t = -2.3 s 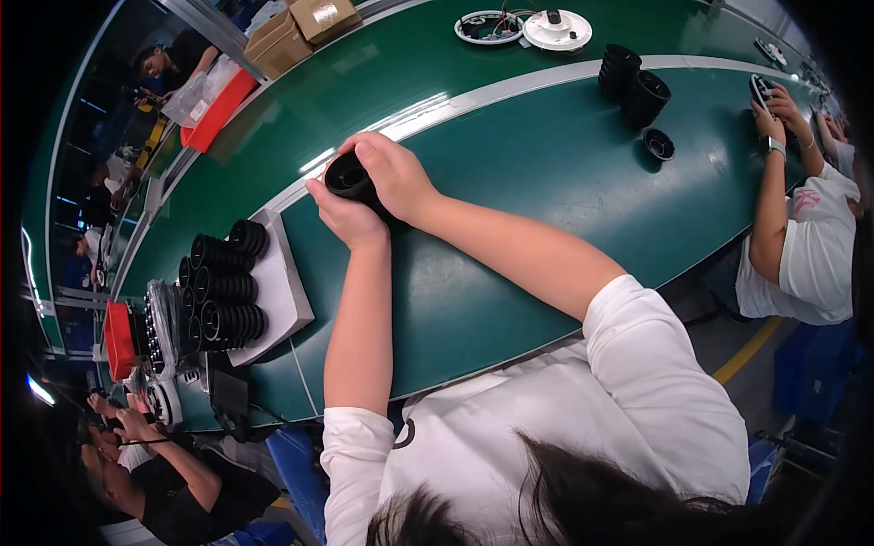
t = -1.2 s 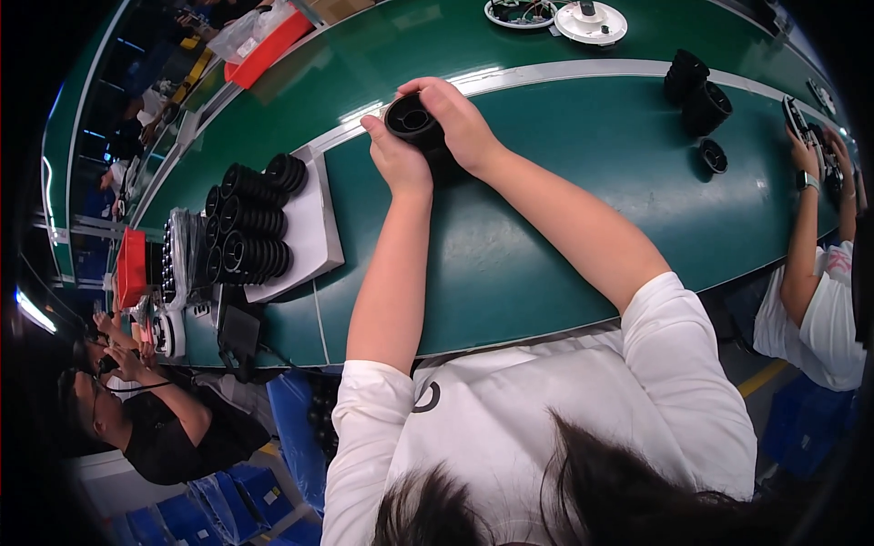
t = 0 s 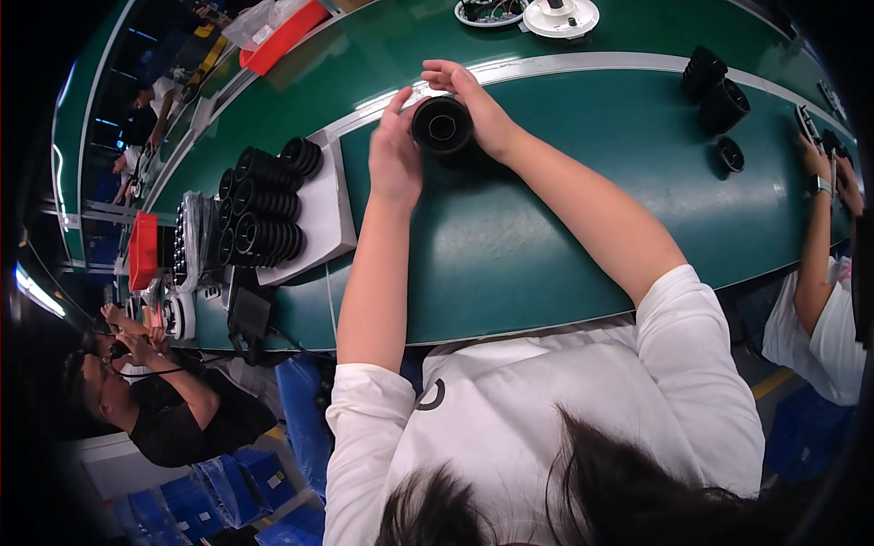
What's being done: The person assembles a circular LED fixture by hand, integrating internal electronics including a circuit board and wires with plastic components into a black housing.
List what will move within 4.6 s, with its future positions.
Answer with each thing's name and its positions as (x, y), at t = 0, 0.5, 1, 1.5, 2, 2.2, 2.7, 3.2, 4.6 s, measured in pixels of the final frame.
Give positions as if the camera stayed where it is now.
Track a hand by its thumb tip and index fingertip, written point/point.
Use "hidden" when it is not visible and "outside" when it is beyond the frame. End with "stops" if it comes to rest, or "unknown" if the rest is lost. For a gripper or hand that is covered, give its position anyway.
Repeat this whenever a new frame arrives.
stack of black plastic cups: (442, 126) (435, 114) (427, 111) (430, 109) (432, 114) (435, 113) (433, 113) (439, 115) (431, 123)
LED ring with black housing: (490, 10) (490, 10) (490, 10) (490, 10) (490, 10) (490, 10) (490, 10) (490, 10) (327, 74)
white round plate with motor: (560, 15) (560, 15) (560, 15) (560, 15) (560, 15) (560, 15) (560, 15) (560, 15) (373, 65)
left hand: (390, 112)/(417, 92) (393, 88)/(439, 84) (360, 94)/(412, 88) (403, 122)/(411, 114) (463, 140)/(433, 112) (466, 136)/(437, 106) (466, 137)/(433, 108) (412, 88)/(415, 80) (379, 119)/(413, 103)
right hand: (459, 71)/(428, 64) (452, 66)/(418, 88) (453, 74)/(426, 82) (459, 68)/(428, 85) (458, 67)/(426, 90) (458, 67)/(429, 92) (452, 67)/(424, 88) (462, 65)/(429, 87) (403, 47)/(419, 66)

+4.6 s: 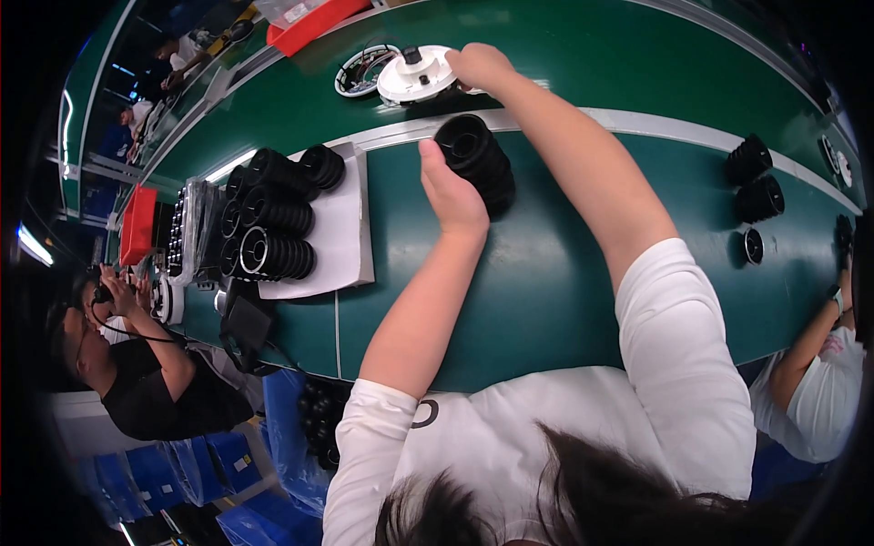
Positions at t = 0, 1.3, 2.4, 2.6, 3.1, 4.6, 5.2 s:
stack of black plastic cups: (475, 160) (486, 152) (480, 149) (483, 153) (495, 156) (336, 172) (312, 199)
LED ring with black housing: (365, 71) (684, 225) (655, 241) stops
white round plate with motor: (418, 74) (663, 304) (666, 317) stops
left hand: (420, 144)/(459, 132) (422, 120)/(465, 113) (415, 127)/(469, 118) (416, 126)/(468, 117) (511, 134)/(477, 91) (324, 145)/(294, 127) (310, 191)/(275, 164)
right hand: (453, 59)/(465, 82) (700, 281)/(700, 290) (503, 186)/(511, 149) (512, 205)/(509, 148) (502, 211)/(501, 163) (373, 214)/(364, 161) (344, 235)/(336, 189)

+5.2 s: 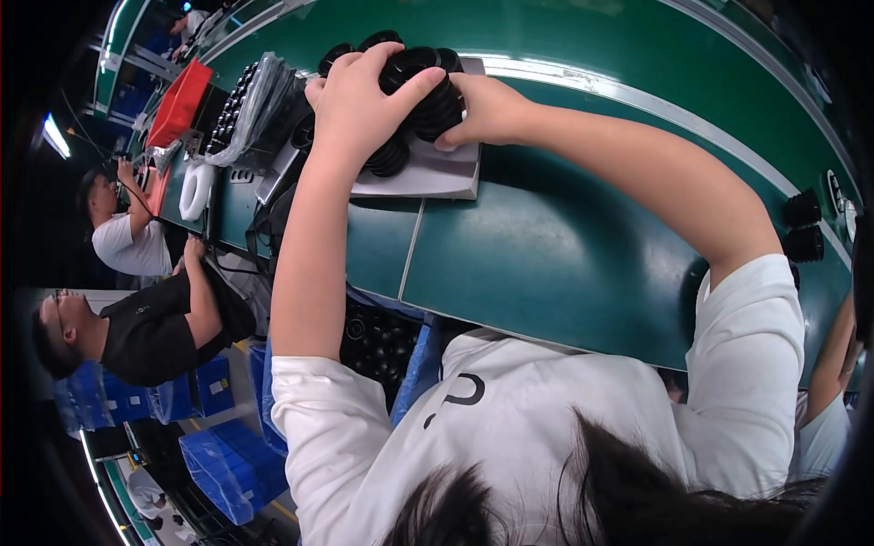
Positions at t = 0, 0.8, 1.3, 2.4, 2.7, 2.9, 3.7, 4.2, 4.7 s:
stack of black plastic cups: (426, 96) (431, 107) (472, 101) stops
LED ring with black housing: (725, 240) (725, 240) (725, 240) (736, 226) (737, 224) (721, 206) (562, 82) (580, 131) (590, 127)
white round plate with motor: (733, 304) (733, 304) (733, 304) (733, 304) (733, 304) (732, 306) (681, 291) (682, 258) (683, 278)
left hand: (437, 82)/(393, 50) (439, 100)/(400, 65) (513, 148)/(493, 101) (668, 229)/(665, 228) (672, 198)/(671, 200) (662, 171)/(660, 177) (603, 150)/(564, 118) (611, 181)/(575, 150) (623, 185)/(596, 162)
right hand: (442, 146)/(440, 101) (450, 153)/(453, 104) (674, 90)/(655, 40) (747, 220)/(751, 204) (730, 205)/(732, 235) (721, 206)/(717, 221) (633, 220)/(637, 183) (642, 237)/(647, 207) (633, 221)/(650, 199)

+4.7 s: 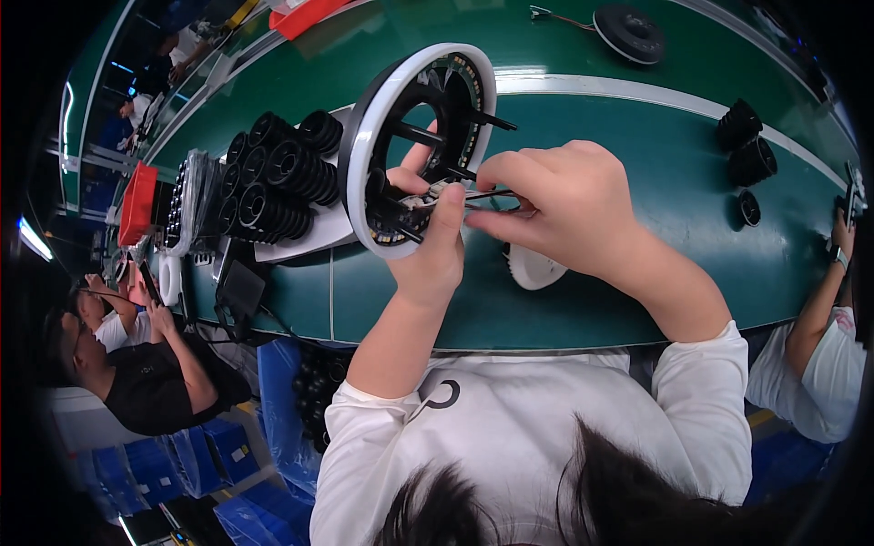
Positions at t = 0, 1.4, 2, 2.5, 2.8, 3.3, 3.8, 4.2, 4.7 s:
LED ring with black housing: (418, 147) (393, 131) (458, 147) (441, 144) (433, 135) (437, 128) (415, 140) (439, 138) (544, 139)
white round plate with motor: (535, 262) (526, 192) (556, 210) (510, 237) (529, 202) (510, 266) (521, 253) (530, 255) (653, 258)
single black plastic cup: (746, 209) hidden (612, 150) (441, 139) (434, 133) (439, 127) (424, 141) (445, 140) (538, 137)
left hand: (460, 189)/(422, 180) (426, 184)/(392, 141) (490, 218)/(439, 148) (476, 211)/(435, 148) (458, 193)/(432, 138) (452, 188)/(437, 140) (413, 206)/(411, 155) (434, 194)/(429, 149) (544, 227)/(518, 145)
right hand: (494, 218)/(499, 191) (684, 163)/(694, 161) (653, 207)/(640, 176) (509, 180)/(495, 167) (535, 83)/(513, 88) (518, 246)/(496, 219) (565, 241)/(564, 233) (599, 288)/(596, 274) (578, 262)/(546, 254)

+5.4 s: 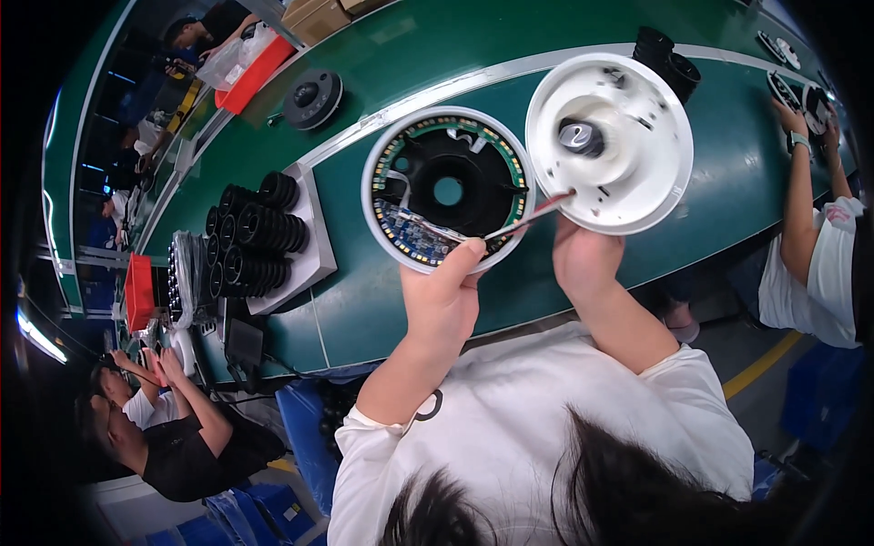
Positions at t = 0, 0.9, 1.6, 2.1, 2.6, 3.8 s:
LED ring with black housing: (448, 190) (474, 207) (456, 207) (472, 201) (471, 208) (484, 224)
white round plate with motor: (609, 143) (559, 214) (517, 216) (526, 210) (519, 212) (475, 231)
single black plastic cup: (448, 188) (474, 206) hidden hidden hidden hidden
left hand: (485, 248)/(450, 201) (512, 258)/(468, 216) (517, 267)/(460, 223) (529, 285)/(464, 202) (525, 302)/(477, 217) (427, 262)/(443, 222)
right hand: (591, 190)/(578, 152) (567, 260)/(590, 163) (534, 227)/(565, 136) (549, 235)/(572, 133) (552, 232)/(562, 141) (551, 253)/(526, 161)

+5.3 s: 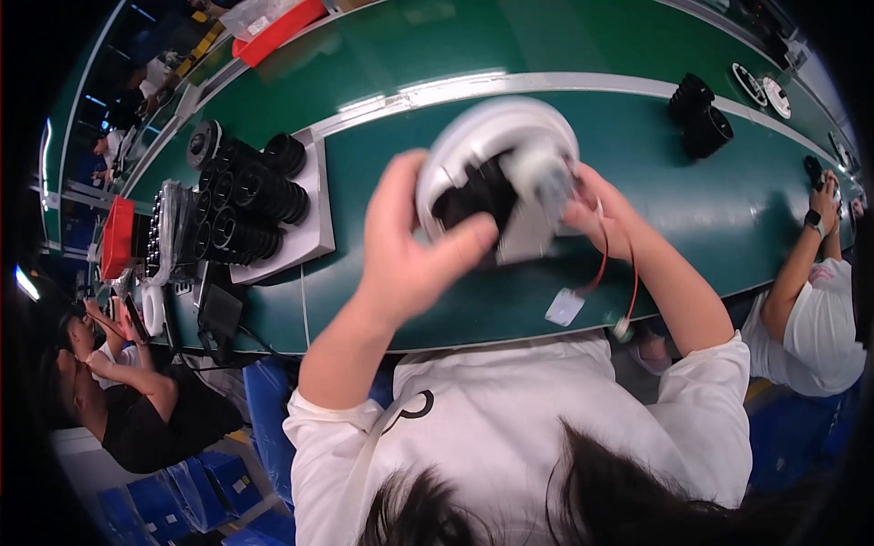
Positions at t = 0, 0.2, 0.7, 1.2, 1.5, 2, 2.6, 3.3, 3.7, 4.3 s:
LED ring with black housing: (494, 164) (395, 39) (391, 42) (363, 54) (353, 62) (329, 70) (289, 83) stops
white round plate with motor: (503, 184) (420, 42) (411, 47) (384, 62) (377, 65) (355, 70) (310, 84) stops
LED ring with black housing: (747, 83) (747, 83) (747, 83) (747, 83) (747, 83) (706, 71) outside (302, 43) (427, 145) (378, 118)
white round plate with motor: (776, 97) (776, 97) (776, 97) (776, 97) (776, 97) (776, 97) (716, 3) (442, 78) (493, 309) (486, 274)
left hand: (492, 223)/(456, 163) (431, 62)/(389, 55) (400, 73)/(386, 47) (377, 80)/(353, 54) (372, 84)/(347, 58) (370, 88)/(346, 62) (409, 83)/(393, 56) (238, 100)/(267, 70) (276, 107)/(348, 90) (430, 172)/(391, 152)
right hand: (561, 209)/(540, 173) (539, 211)/(524, 192) (523, 252)/(511, 251) (515, 270)/(502, 272) (645, 169)/(634, 147) (718, 87)/(716, 94) (748, 31)/(742, 22) (435, 154)/(419, 143) (493, 116)/(464, 128) (467, 168)/(448, 144)

